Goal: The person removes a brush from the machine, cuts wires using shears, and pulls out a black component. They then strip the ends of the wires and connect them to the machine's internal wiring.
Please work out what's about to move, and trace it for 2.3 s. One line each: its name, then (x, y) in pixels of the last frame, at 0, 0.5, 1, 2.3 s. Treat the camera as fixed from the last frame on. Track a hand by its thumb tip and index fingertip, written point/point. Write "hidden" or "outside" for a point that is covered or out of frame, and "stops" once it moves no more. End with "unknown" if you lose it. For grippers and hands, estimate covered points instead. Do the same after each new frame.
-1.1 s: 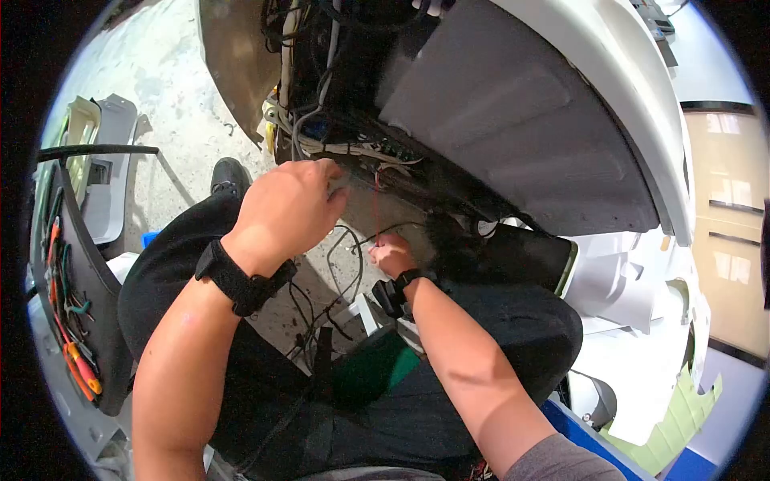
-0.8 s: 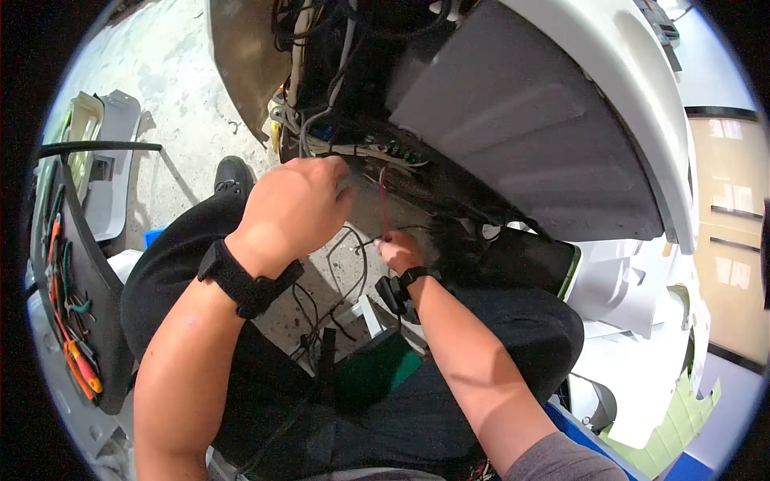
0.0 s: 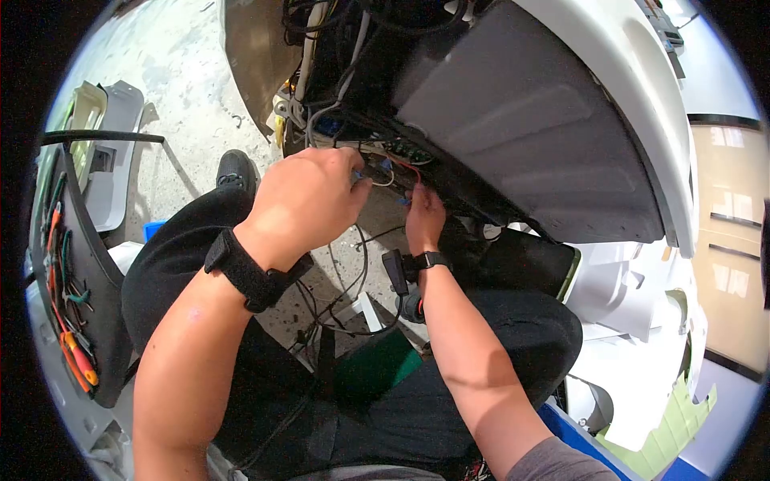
red wire with blue terminal: (410, 168) (378, 197) (398, 220) (394, 177)
left hand: (359, 182)/(346, 171) (359, 187)/(344, 173) (353, 176)/(343, 163) (334, 194)/(323, 182)
right hand: (417, 190)/(416, 192) (365, 204)/(370, 210) (384, 242)/(393, 250) (398, 207)/(396, 214)

